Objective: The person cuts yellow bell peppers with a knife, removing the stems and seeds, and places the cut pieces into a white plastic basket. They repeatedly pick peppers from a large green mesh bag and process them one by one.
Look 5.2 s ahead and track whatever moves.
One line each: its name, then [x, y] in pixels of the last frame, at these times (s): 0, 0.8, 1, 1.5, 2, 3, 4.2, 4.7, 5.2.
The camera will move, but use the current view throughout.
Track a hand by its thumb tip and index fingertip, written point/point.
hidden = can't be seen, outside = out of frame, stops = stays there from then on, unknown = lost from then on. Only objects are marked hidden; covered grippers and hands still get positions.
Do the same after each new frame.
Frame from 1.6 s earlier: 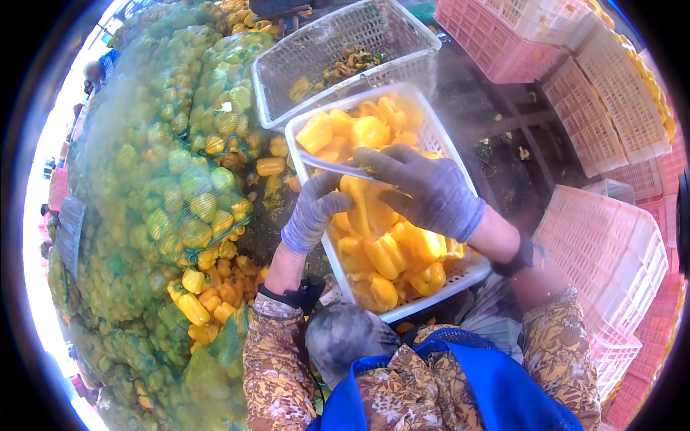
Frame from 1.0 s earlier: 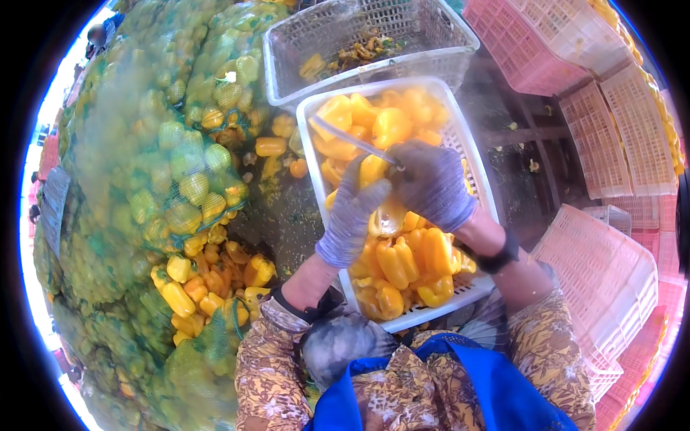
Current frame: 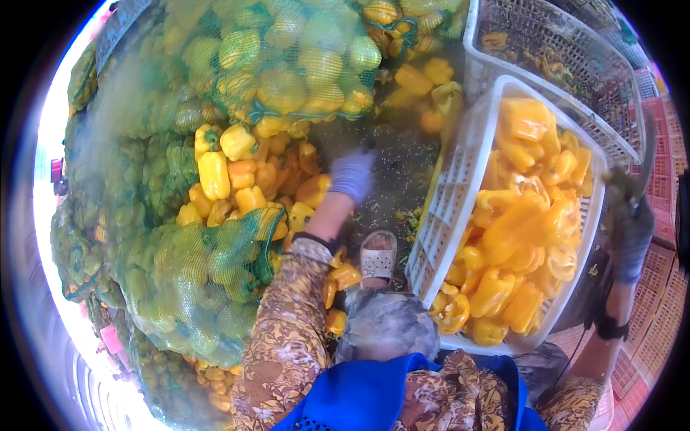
knife: [644, 167] [557, 215] [537, 205] [571, 234] [536, 269] hidden [605, 221] [557, 226] [611, 274]
yellow bell pepper: hidden [373, 164] [444, 161] [518, 167] [558, 153] [515, 192] [513, 225] [513, 225] hidden
yellow bell pepper with dark spots: hidden hidden hidden hidden hidden hidden hidden [434, 207] [577, 271]
left hand: [371, 175]/[375, 150] [373, 170]/[361, 132] [447, 181]/[434, 131] [529, 200]/[546, 164] [599, 195]/[585, 140] [556, 195]/[543, 175] [316, 227]/[322, 208] [413, 214]/[435, 169] [548, 301]/[587, 221]
right hand: [614, 190]/[620, 168] [544, 258]/[533, 234] [512, 247]/[536, 204] [539, 281]/[539, 262] [520, 294]/[510, 291] [658, 172]/[652, 171] [593, 248]/[595, 236] [536, 269]/[527, 257] [584, 302]/[573, 274]

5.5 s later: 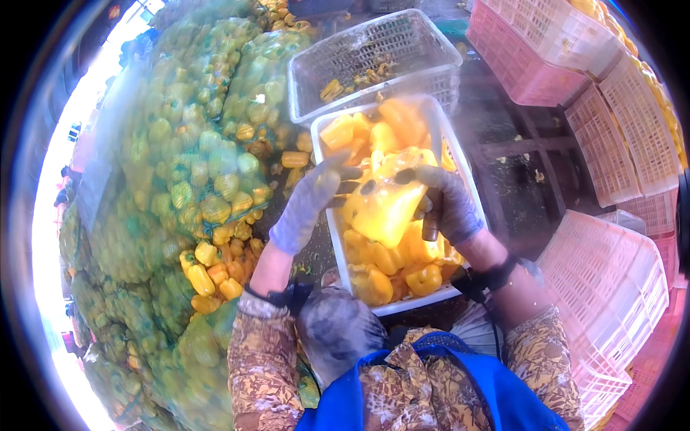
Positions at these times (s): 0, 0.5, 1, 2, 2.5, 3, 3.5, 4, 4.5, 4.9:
knife: [436, 159] [399, 124] [359, 96] [304, 62] [378, 93] [318, 82] [322, 85] [368, 91] [341, 82] [359, 119]
yellow bell pepper with dark spots: [388, 199] [350, 153] [291, 121] [297, 59] [302, 65] [311, 79] [322, 80] [313, 82] [324, 104] [316, 142]
left hand: [345, 184]/[346, 154] [367, 193]/[291, 116] [301, 140]/[259, 118] [303, 67]/[277, 58] [308, 81]/[279, 60] [316, 92]/[288, 75] [329, 95]/[298, 75] [318, 94]/[290, 75] [333, 125]/[302, 67] [341, 164]/[292, 118]
right hand: [425, 165]/[410, 187] [386, 133]/[369, 146] [353, 111]/[352, 112] [341, 73]/[338, 66] [394, 77]/[396, 73] [352, 88]/[350, 79] [356, 97]/[353, 89] [389, 81]/[391, 73] [351, 108]/[345, 96] [360, 153]/[361, 137]

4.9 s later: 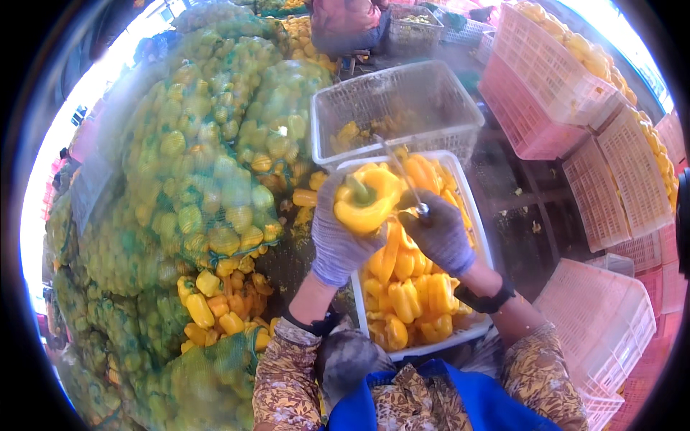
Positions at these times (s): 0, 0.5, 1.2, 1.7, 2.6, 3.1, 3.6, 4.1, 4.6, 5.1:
knife: [405, 179] [428, 227] [415, 210] [389, 221] [382, 235] [393, 218] [358, 224] [369, 207] [380, 149] [387, 149]
yellow bell pepper with dark spots: [368, 198] [329, 227] [384, 243] [396, 253] [391, 262] [390, 260] [377, 251] [372, 251] [379, 238] [351, 225]
left hand: [387, 223]/[348, 171] [335, 226]/[301, 186] [376, 222]/[371, 204] [395, 227]/[389, 201] [401, 238]/[397, 218] [388, 223]/[386, 210] [358, 205]/[364, 197] [351, 206]/[359, 201] [352, 197]/[366, 200] [326, 190]/[331, 193]
right hand: [404, 212]/[405, 197] [419, 274]/[423, 269] [412, 231]/[410, 199] [408, 248]/[404, 206] [396, 261]/[399, 221] [392, 246]/[395, 222] [379, 239]/[383, 216] [385, 231]/[377, 214] [382, 164]/[380, 143] [400, 158]/[405, 147]

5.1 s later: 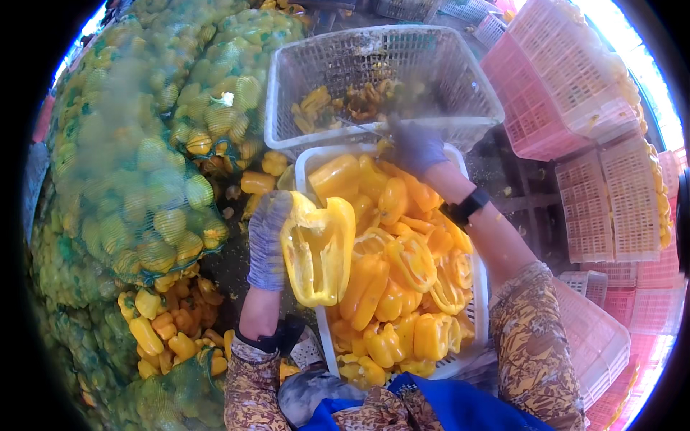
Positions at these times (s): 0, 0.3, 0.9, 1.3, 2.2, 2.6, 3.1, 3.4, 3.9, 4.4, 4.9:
knife: [372, 133] [394, 123] [509, 104] [451, 170] [460, 257] [386, 333] [421, 351] [404, 368] [432, 416] [397, 404] [392, 305]
yellow bell pepper with dark spots: [318, 249] [320, 246] [443, 196] hidden hidden hidden hidden hidden hidden hidden hidden
yellow bell pepper: hidden hidden hidden hidden [251, 323] [263, 339] [407, 375] [412, 378] outside [421, 422] [389, 379]
left hand: [283, 197]/[290, 199] [291, 197]/[299, 196] [458, 212]/[469, 179] [273, 176]/[282, 157] [260, 329]/[236, 311] [262, 357]/[225, 300] [401, 367]/[374, 347] [405, 355]/[383, 341] outside/[452, 357] [446, 414]/[437, 339] [382, 367]/[377, 325]
right hand: [389, 147]/[397, 132] [385, 134]/[384, 117] [485, 134]/[486, 126] [455, 197]/[455, 185] [440, 301]/[431, 275] [385, 375]/[380, 342] [419, 381]/[422, 363] [400, 394]/[397, 387] [458, 403]/[468, 401] [435, 392]/[427, 382] [388, 338]/[395, 316]

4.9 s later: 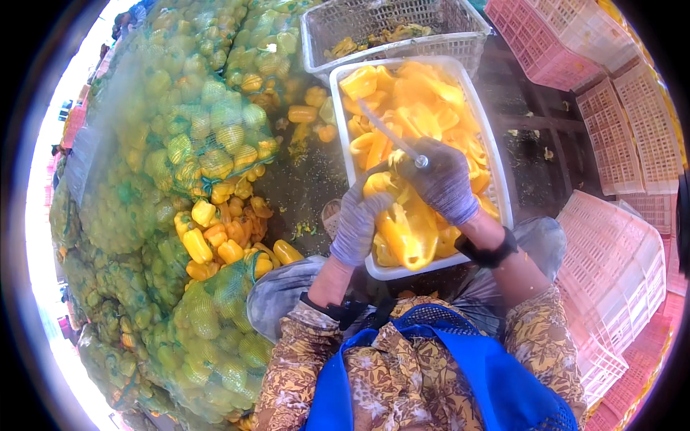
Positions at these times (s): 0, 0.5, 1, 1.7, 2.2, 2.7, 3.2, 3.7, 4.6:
knife: [395, 137] [428, 106] outside [442, 69] [403, 92] [408, 131] [306, 165] [441, 168] [446, 217]
yellow bell pepper: [403, 221] [413, 213] [378, 131] [377, 160] [377, 160] [377, 160] hidden hidden hidden
yellow bell pepper: [287, 253] [287, 253] [287, 253] [287, 253] [287, 253] [298, 243] [310, 190] [385, 194] [419, 202]
left hand: [393, 195]/[389, 166] [407, 199]/[409, 178] [384, 100]/[356, 66] [216, 187]/[217, 174] [263, 237]/[259, 220] [309, 246]/[295, 251] [319, 210]/[313, 167] [396, 233]/[355, 164] [424, 218]/[401, 185]
right hand: [396, 168]/[400, 150] [413, 148]/[416, 149] [467, 7]/outside [437, 109]/[432, 97] [410, 139]/[402, 123] [418, 177]/[409, 157] [320, 202]/[295, 155] [431, 184]/[404, 200] [444, 253]/[445, 234]

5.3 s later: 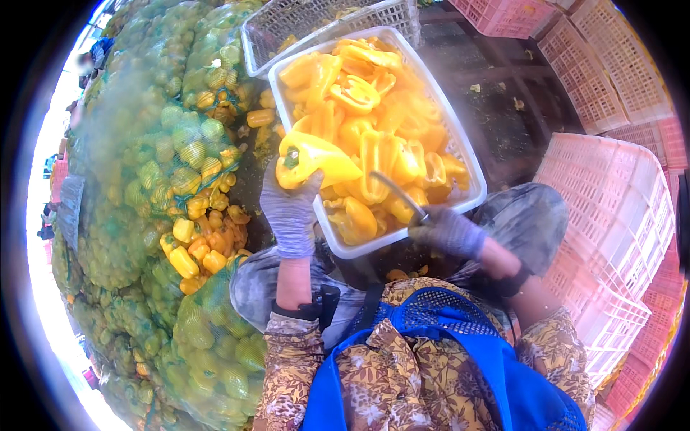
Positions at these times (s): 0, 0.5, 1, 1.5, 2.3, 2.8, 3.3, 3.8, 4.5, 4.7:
knife: [403, 197] [324, 230] [316, 262] [358, 239] [299, 197] [260, 168] [317, 140] [376, 117] [465, 57] [430, 89]
yellow bell pepper: [315, 162] [377, 234] [372, 270] [379, 300] [321, 271] [293, 307] [301, 317] [366, 306] [404, 193] [395, 202]
left hand: [323, 170]/[296, 153] [362, 229]/[360, 178] [361, 273]/[360, 197] [379, 284]/[378, 215] [344, 269]/[312, 210] [310, 320]/[270, 272] [312, 338]/[276, 296] [392, 297]/[358, 237] [410, 241]/[426, 207] [387, 252]/[402, 209]
right hand: [412, 233]/[414, 236] [382, 207]/[363, 189] [378, 241]/[378, 216] [403, 249]/[409, 233] [346, 206]/[328, 189] [303, 226]/[291, 205] [293, 208]/[268, 180] [362, 143]/[369, 116] [452, 108]/[455, 93] [423, 110]/[422, 99]

